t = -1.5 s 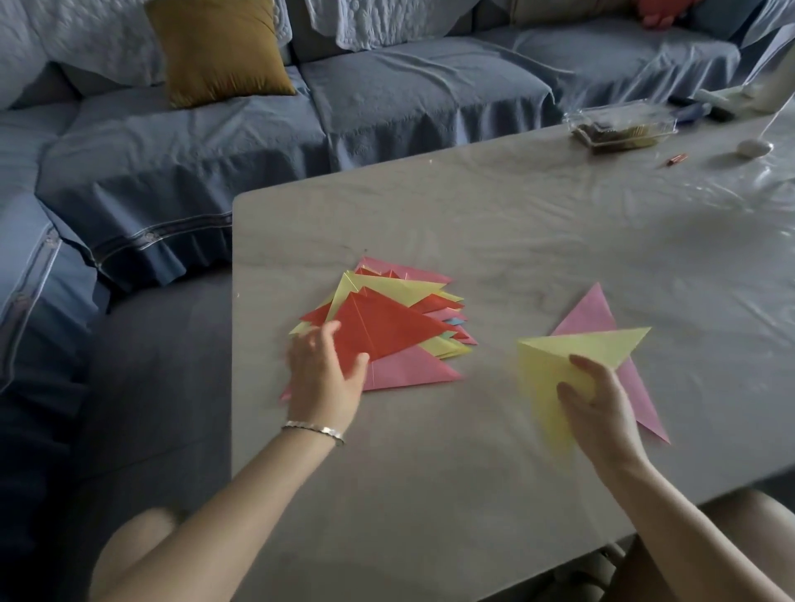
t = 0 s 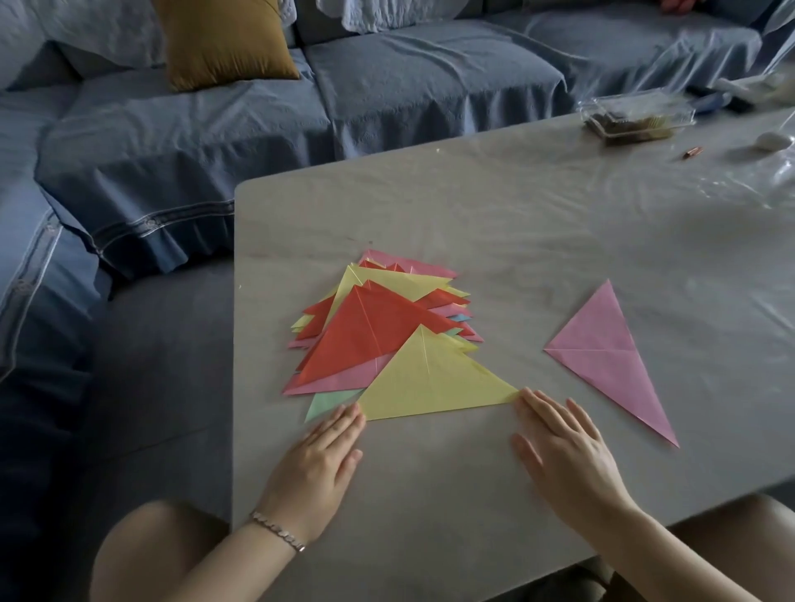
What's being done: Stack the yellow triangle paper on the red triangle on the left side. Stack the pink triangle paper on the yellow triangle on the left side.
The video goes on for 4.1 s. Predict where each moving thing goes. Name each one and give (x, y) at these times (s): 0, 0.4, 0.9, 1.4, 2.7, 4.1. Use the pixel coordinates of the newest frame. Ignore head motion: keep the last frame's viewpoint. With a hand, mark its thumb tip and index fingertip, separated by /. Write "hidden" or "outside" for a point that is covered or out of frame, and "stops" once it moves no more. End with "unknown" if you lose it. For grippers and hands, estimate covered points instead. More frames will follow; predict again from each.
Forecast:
yellow paper triangle: (430, 381) (431, 379) (442, 369) (381, 324) (369, 325) (369, 325)
pink paper triangle: (609, 355) (609, 355) (613, 351) (579, 356) (413, 378) (396, 364)
left hand: (359, 434)/(361, 427) (372, 420)/(357, 406) (390, 373)/(378, 373) (358, 336)/(338, 312) (396, 444)/(406, 420) (358, 378)/(359, 373)
right hand: (515, 419)/(521, 417) (556, 397)/(551, 380) (584, 370)/(638, 358) (578, 359)/(568, 344) (435, 442)/(435, 426) (478, 391)/(474, 398)

